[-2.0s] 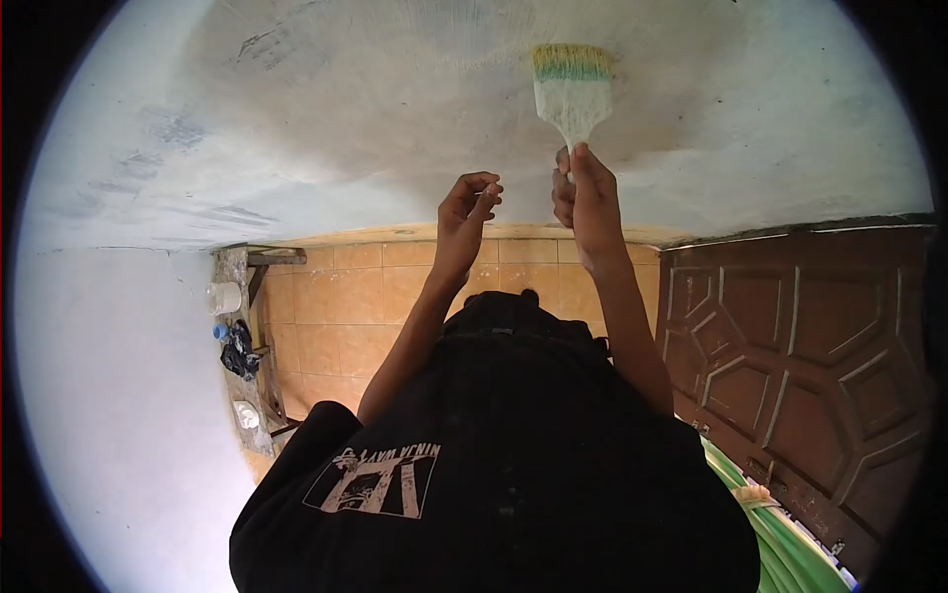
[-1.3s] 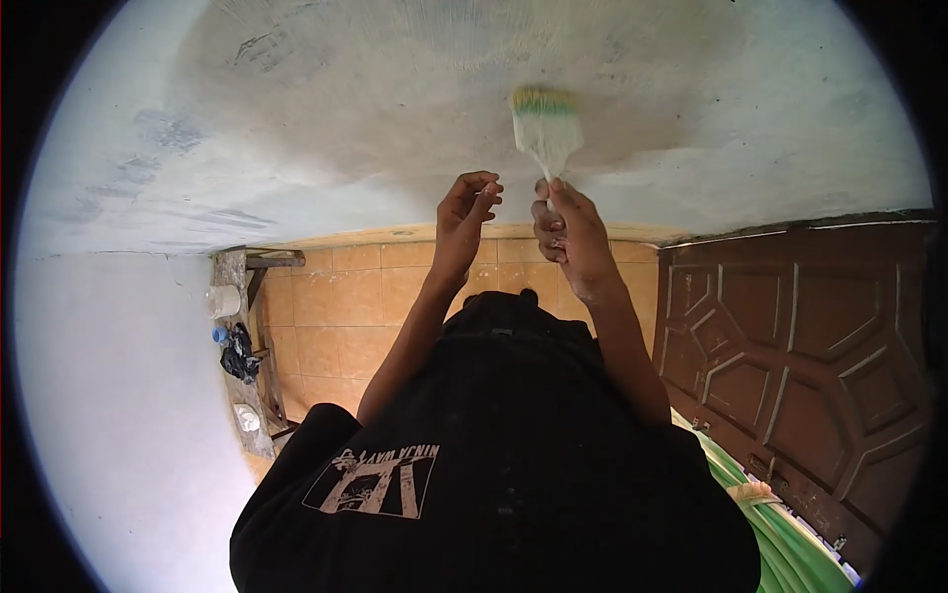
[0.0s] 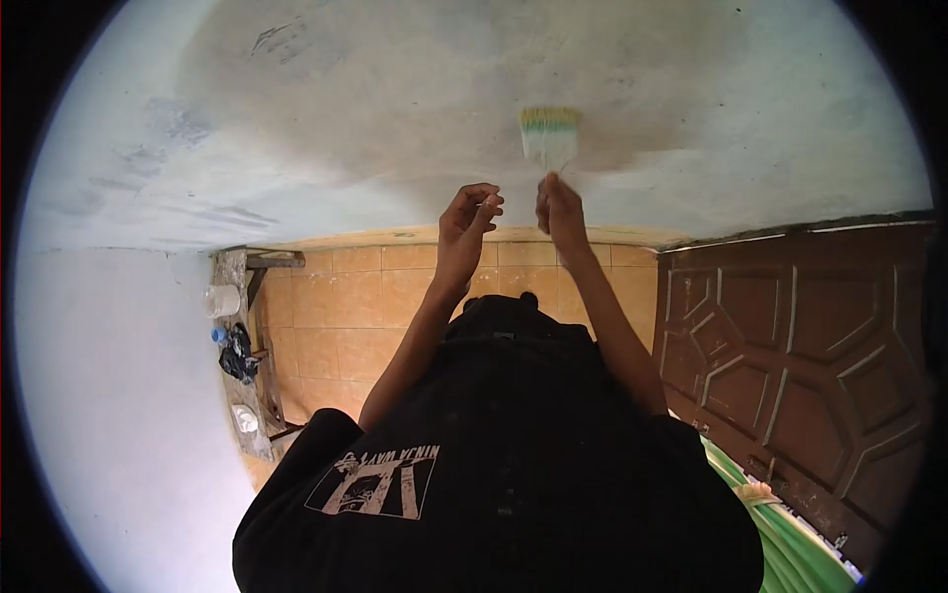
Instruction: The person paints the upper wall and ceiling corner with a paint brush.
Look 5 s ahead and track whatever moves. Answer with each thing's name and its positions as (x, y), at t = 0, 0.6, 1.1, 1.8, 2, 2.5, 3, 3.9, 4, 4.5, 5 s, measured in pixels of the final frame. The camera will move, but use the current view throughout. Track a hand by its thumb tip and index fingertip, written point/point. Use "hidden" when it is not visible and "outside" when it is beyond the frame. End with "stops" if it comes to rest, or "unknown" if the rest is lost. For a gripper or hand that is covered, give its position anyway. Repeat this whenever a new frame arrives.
wide white paint brush with green-yellow bristles: (550, 145) (566, 126) (563, 82) (569, 141) (563, 165) (545, 170) (542, 152) (535, 148) (523, 168) (506, 120) (513, 202)
left hand: (496, 197)/(498, 192) (500, 193)/(502, 188) (514, 185)/(516, 180) (493, 185)/(495, 181) (494, 183)/(497, 179) (502, 188)/(506, 185) (495, 179)/(497, 175) (451, 207)/(455, 200) (446, 210)/(450, 203) (425, 220)/(430, 214) (416, 204)/(422, 197)
right hand: (548, 169)/(542, 193) (572, 146)/(560, 188) (569, 111)/(552, 151) (573, 164)/(563, 200) (569, 188)/(562, 225) (553, 193)/(548, 223) (547, 179)/(542, 209) (533, 180)/(525, 204) (524, 197)/(516, 220) (509, 166)/(493, 196) (516, 223)/(507, 240)

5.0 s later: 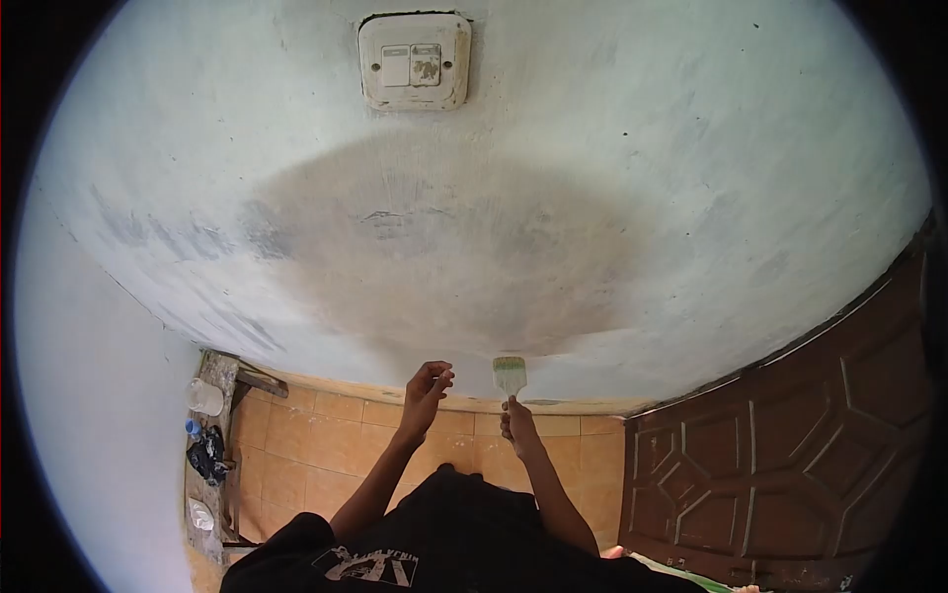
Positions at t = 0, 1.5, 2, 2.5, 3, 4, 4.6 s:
wide white paint brush with green-yellow bristles: (511, 380) (501, 352) (502, 327) (461, 368) (463, 285) (425, 278) (436, 344)
left hand: (448, 374)/(450, 369) (436, 389)/(437, 383) (431, 398)/(432, 392) (387, 378)/(391, 372) (379, 373)/(383, 369) (360, 365)/(367, 362) (342, 360)/(349, 357)
right hand: (512, 396)/(505, 409) (504, 378)/(495, 393) (508, 363)/(496, 381) (464, 385)/(458, 400) (460, 327)/(446, 350) (424, 321)/(411, 343) (440, 365)/(425, 378)

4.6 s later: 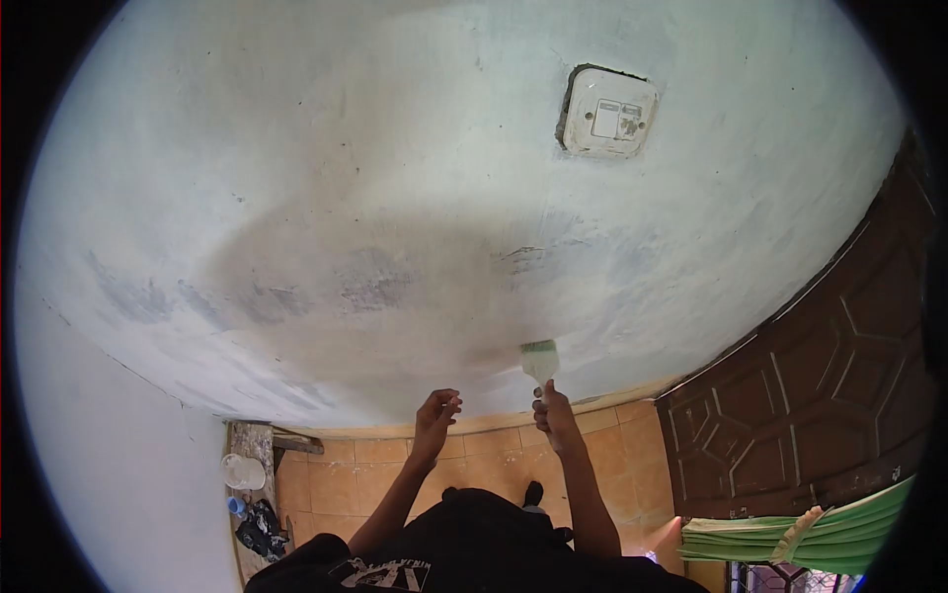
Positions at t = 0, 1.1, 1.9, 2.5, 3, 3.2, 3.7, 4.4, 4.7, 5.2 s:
wide white paint brush with green-yellow bristles: (542, 363) (617, 329) (609, 346) (603, 358) (658, 320) (653, 311) (632, 350) (631, 368) (688, 310) (628, 366)
left hand: (456, 402)/(458, 397) (508, 399)/(509, 395) (550, 382)/(548, 378) (549, 385)/(545, 382) (569, 393)/(565, 389) (575, 398)/(571, 395) (584, 389)/(581, 386) (585, 398)/(582, 395) (584, 404)/(584, 399) (582, 411)/(579, 405)
right hand: (553, 381)/(537, 397) (624, 357)/(612, 371) (615, 366)/(609, 382) (608, 380)/(603, 395) (665, 347)/(654, 365) (659, 335)/(650, 354) (639, 364)/(630, 380) (636, 379)/(630, 394) (690, 340)/(674, 352) (630, 379)/(624, 393)

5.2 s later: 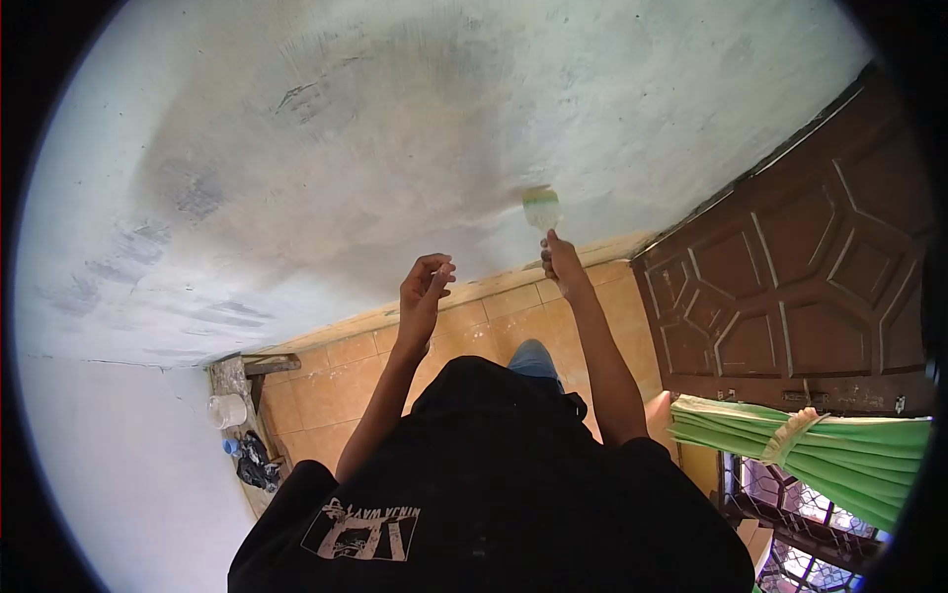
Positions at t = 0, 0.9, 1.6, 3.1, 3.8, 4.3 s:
wide white paint brush with green-yellow bristles: (544, 212) (560, 190) (570, 225) (587, 166) (564, 110) (504, 176)
left hand: (448, 269)/(450, 262) (518, 231)/(516, 228) (544, 226)/(538, 221) (562, 220)/(557, 218) (515, 237)/(511, 234) (448, 235)/(449, 232)
right hand: (549, 228)/(544, 246) (576, 211)/(570, 232) (580, 232)/(577, 251) (598, 192)/(595, 214) (580, 144)/(575, 170) (524, 195)/(521, 216)

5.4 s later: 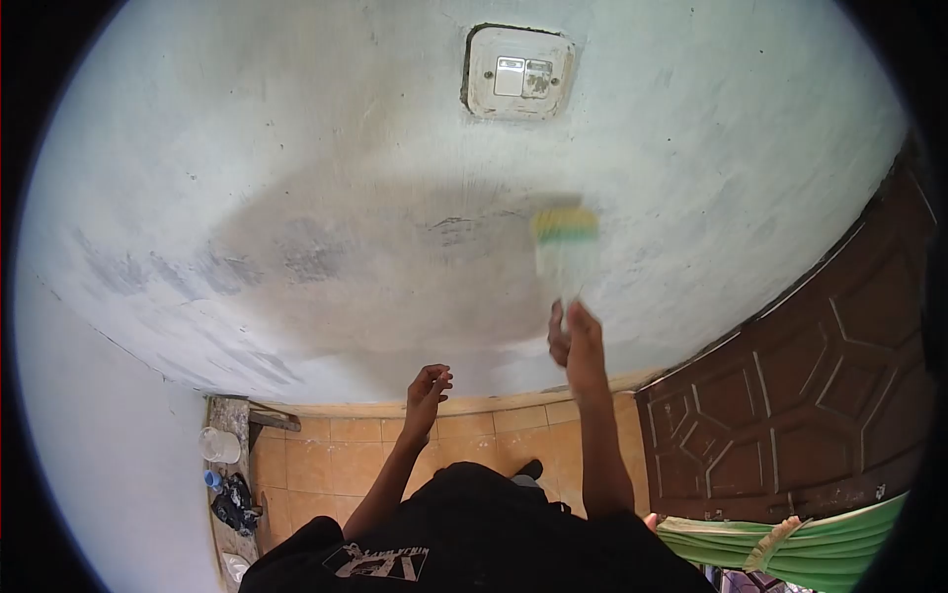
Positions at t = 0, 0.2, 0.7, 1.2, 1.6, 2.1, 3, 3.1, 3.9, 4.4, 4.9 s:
wide white paint brush with green-yellow bristles: (566, 256) (563, 244) (494, 340) (472, 273) (464, 253) (473, 282) (448, 351) (452, 370) (348, 317) (338, 373) (357, 380)
left hand: (447, 375)/(450, 372) (447, 376)/(450, 373) (430, 383)/(434, 379) (426, 386)/(429, 382) (411, 381)/(414, 373) (420, 392)/(421, 386) (367, 421)/(369, 412) (347, 419)/(350, 410) (290, 383)/(295, 378) (276, 412)/(282, 408) (290, 401)/(297, 397)
right hand: (573, 298)/(550, 313) (566, 279)/(547, 300) (497, 360)/(490, 374) (475, 311)/(465, 330) (468, 294)/(462, 321) (480, 318)/(474, 348) (454, 369)/(456, 389) (456, 387)/(457, 408) (352, 344)/(354, 373) (343, 391)/(346, 419) (362, 397)/(363, 420)

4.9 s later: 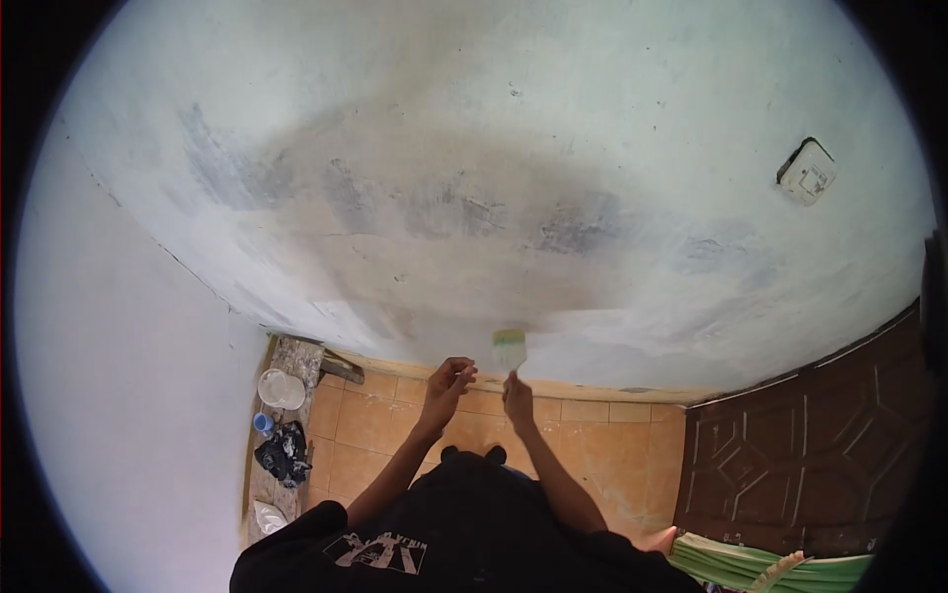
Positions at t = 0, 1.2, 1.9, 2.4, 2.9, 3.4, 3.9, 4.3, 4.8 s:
wide white paint brush with green-yellow bristles: (510, 353) (462, 334) (429, 272) (403, 283) (382, 306) (378, 311) (353, 331) (270, 339) (258, 394)
left hand: (470, 369)/(472, 365) (407, 354)/(411, 350) (368, 339)/(372, 327) (312, 321)/(317, 314) (303, 340)/(310, 337) (316, 372)/(322, 367) (268, 379)/(274, 375) (227, 382)/(235, 379) (229, 389)/(235, 389)
right hand: (512, 371)/(506, 393) (470, 349)/(466, 379) (425, 298)/(418, 328) (399, 309)/(394, 337) (384, 326)/(381, 352) (381, 334)/(378, 357) (358, 348)/(358, 371) (269, 361)/(268, 382) (256, 412)/(254, 427)

